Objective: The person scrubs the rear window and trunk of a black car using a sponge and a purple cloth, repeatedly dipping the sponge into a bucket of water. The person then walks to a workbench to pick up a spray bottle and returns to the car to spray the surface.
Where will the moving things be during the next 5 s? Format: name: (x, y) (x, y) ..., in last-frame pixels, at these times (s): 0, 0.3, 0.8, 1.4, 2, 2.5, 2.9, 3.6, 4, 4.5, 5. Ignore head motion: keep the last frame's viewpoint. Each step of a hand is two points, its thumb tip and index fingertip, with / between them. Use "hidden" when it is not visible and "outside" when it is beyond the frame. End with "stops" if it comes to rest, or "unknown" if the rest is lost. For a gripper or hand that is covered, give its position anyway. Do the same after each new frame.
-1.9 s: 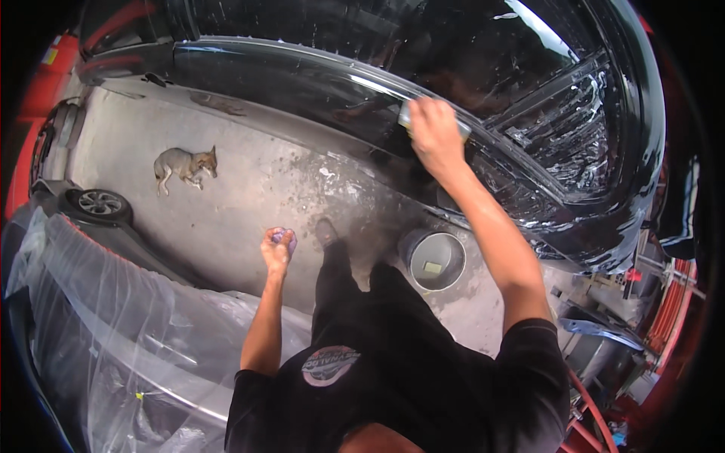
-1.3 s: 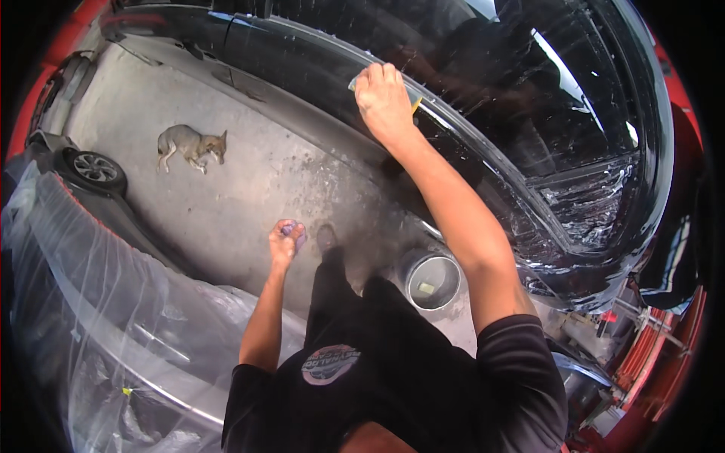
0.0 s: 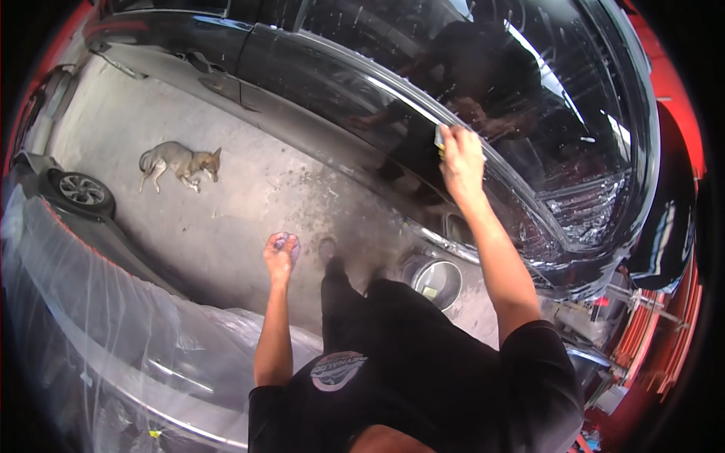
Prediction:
yellow sponge wrapped in gray sandpaper: (449, 143) (423, 128) (498, 189) (549, 246) (544, 246) (500, 266) (494, 256) (459, 254) (476, 245) (506, 228) (486, 223)
purple cloth: (288, 246) (313, 232) (343, 236) (371, 248) (446, 253) (480, 277) (471, 275) (438, 270) (451, 268) (479, 256) (480, 255)
left hand: (293, 234)/(288, 233) (322, 223)/(315, 219) (353, 230)/(346, 223) (381, 243)/(374, 235) (457, 250)/(454, 238) (499, 251)/(497, 244) (486, 249)/(489, 245) (449, 244)/(453, 241) (464, 243)/(467, 238) (489, 246)/(482, 233) (479, 222)/(481, 211)
right hand: (437, 147)/(433, 121) (411, 133)/(413, 124) (483, 189)/(487, 182) (538, 246)/(547, 234) (535, 245)/(542, 237) (503, 275)/(515, 255) (542, 235)/(544, 233) (478, 258)/(481, 253) (487, 254)/(482, 244) (512, 239)/(514, 227) (477, 240)/(486, 206)

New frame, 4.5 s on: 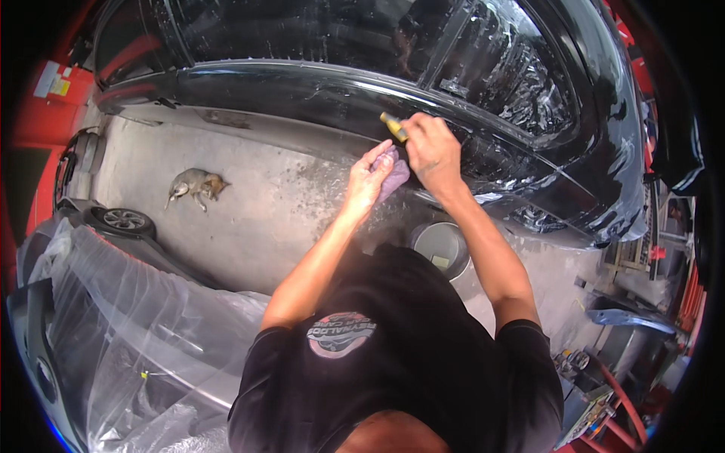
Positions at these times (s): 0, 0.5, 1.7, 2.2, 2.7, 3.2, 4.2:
yellow sponge wrapped in gray sandpaper: (397, 129) (363, 130) (228, 87) (230, 84) (226, 90) (219, 85) (202, 85)
purple cloth: (391, 173) (363, 163) outside outside outside outside outside
left hand: (391, 157)/(392, 149) (335, 126)/(346, 119) (218, 81)/(214, 82) (222, 79)/(218, 82) (215, 85)/(211, 87) (209, 79)/(206, 81) (194, 83)/(192, 84)
right hand: (414, 140)/(407, 124) (364, 151)/(372, 118) outside outside outside outside outside

